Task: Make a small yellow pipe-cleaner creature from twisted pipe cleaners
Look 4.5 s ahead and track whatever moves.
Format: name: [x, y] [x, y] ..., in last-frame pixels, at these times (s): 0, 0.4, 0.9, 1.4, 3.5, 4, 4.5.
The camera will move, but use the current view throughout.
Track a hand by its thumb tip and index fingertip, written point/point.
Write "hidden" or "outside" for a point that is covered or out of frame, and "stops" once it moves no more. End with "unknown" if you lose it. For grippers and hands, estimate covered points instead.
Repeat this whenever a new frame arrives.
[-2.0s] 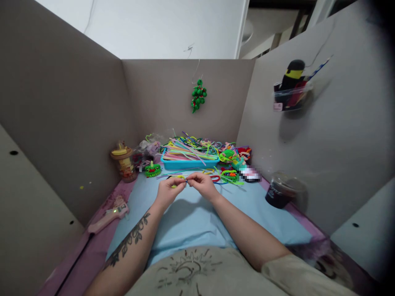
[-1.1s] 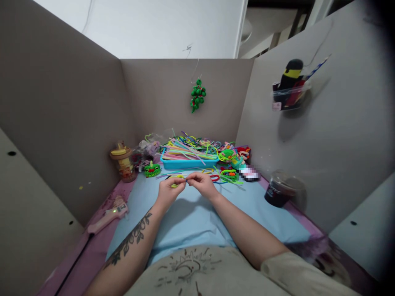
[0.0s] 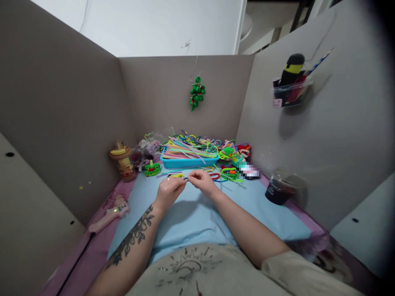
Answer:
pink hot glue gun: [111, 214] [111, 214] [111, 214] [111, 214] [118, 208] [125, 181] [173, 193]
left hand: [185, 185]/[187, 184] [184, 184]/[187, 183] [184, 183]/[185, 182] [185, 180]/[185, 180] [121, 217]/[114, 209] [122, 192]/[120, 184] [169, 201]/[170, 190]

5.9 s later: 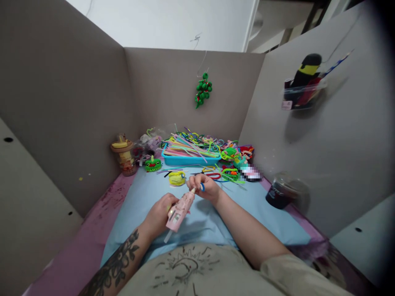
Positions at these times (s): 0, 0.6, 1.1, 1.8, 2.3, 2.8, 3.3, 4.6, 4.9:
small dark blue pipe-cleaner loop: [202, 187] [198, 190] [198, 189] [199, 173] [190, 173] [176, 174] [172, 177] hidden hidden
pink hot glue gun: [180, 210] [181, 212] [181, 212] [171, 201] [124, 195] [117, 200] stops
left hand: [181, 214]/[179, 207] [181, 213]/[178, 210] [182, 214]/[178, 210] [164, 201]/[166, 189] [121, 202]/[116, 193] [168, 171]/[170, 165] [170, 181]/[173, 172] [174, 180]/[173, 174] [174, 180]/[173, 174]
right hand: [202, 188]/[201, 188] [197, 191]/[196, 191] [198, 190]/[196, 190] [199, 173]/[199, 174] [192, 172]/[194, 176] [178, 173]/[177, 173] [174, 178]/[174, 176] [176, 178]/[177, 180] [177, 179]/[174, 176]

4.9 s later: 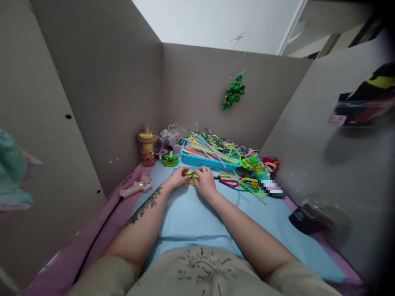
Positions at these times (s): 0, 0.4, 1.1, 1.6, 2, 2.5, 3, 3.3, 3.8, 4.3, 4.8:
right hand: [195, 177]/[193, 174] [195, 177]/[193, 177] [208, 174]/[201, 170] [201, 176]/[199, 173] [200, 176]/[199, 172] [199, 178]/[197, 174] stops

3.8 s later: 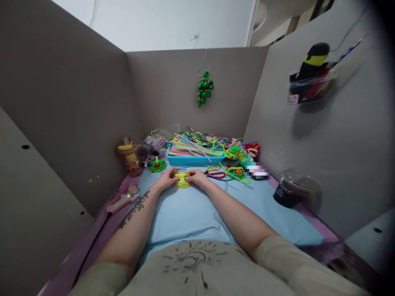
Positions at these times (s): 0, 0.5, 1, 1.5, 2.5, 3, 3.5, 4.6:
right hand: [184, 180]/[185, 176] [184, 180]/[185, 176] [185, 180]/[184, 176] [185, 180]/[184, 175] [194, 172]/[189, 168] [191, 186]/[184, 179] [189, 191]/[184, 177] [192, 181]/[185, 171]

